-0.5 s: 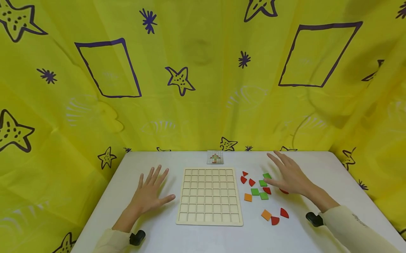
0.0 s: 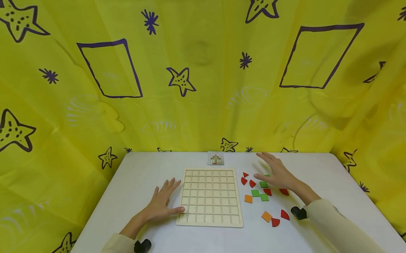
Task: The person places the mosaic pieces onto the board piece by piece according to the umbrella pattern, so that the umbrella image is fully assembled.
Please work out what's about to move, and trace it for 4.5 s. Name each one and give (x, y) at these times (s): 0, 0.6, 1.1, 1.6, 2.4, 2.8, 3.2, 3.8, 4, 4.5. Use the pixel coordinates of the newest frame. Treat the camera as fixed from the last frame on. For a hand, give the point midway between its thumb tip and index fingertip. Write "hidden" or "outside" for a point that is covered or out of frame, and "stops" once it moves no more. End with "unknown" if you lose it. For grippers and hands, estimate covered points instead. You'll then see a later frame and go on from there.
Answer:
small red triangle tile: (246, 174) (246, 174) (246, 174) (245, 174) (246, 173) (249, 169) (250, 166) (240, 168) (234, 168) (222, 169)
left hand: (185, 195) (186, 203) unknown
right hand: (259, 166) (248, 171) (247, 175) (248, 175) (250, 175) (252, 170) (254, 168) (243, 170) (236, 171) (226, 171)

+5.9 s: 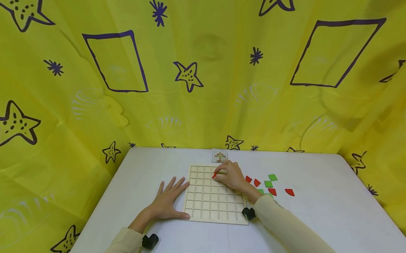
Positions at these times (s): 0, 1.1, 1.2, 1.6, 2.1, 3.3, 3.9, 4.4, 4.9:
right hand: (216, 178) (217, 176) (218, 174) (227, 172) (252, 171) (287, 185) (292, 194) stops

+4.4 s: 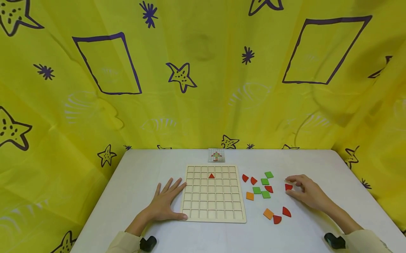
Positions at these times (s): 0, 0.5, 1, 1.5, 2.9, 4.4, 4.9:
red quarter-circle tile: (289, 187) (289, 187) (291, 186) (291, 185) (257, 169) (219, 180) (218, 181)
right hand: (289, 187) (290, 188) (294, 188) (294, 188) (261, 172) (221, 181) (221, 183)

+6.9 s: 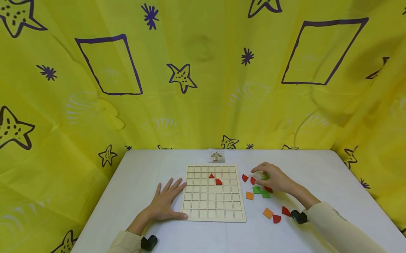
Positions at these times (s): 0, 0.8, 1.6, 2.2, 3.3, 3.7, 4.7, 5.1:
red quarter-circle tile: (253, 181) (251, 179) (250, 180) (251, 179) (231, 184) (227, 186) stops
right hand: (256, 178) (254, 181) (253, 181) (253, 181) (233, 187) (228, 189) stops

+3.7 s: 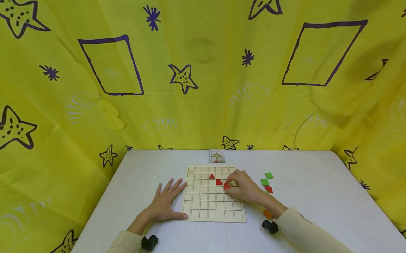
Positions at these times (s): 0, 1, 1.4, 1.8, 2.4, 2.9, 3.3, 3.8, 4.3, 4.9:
right hand: (228, 190) (228, 191) (228, 191) (229, 189) (243, 181) (263, 173) (273, 173) (273, 175) stops

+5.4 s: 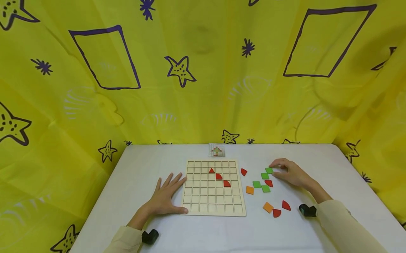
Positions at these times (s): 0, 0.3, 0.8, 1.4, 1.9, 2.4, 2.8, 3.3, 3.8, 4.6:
green square tile: (269, 170) (269, 170) (270, 169) (270, 166) (256, 164) (237, 163) (224, 165) (215, 170) (212, 175) (211, 177)
right hand: (274, 171) (274, 171) (276, 171) (275, 167) (262, 166) (242, 165) (229, 167) (220, 172) (216, 177) (215, 178)

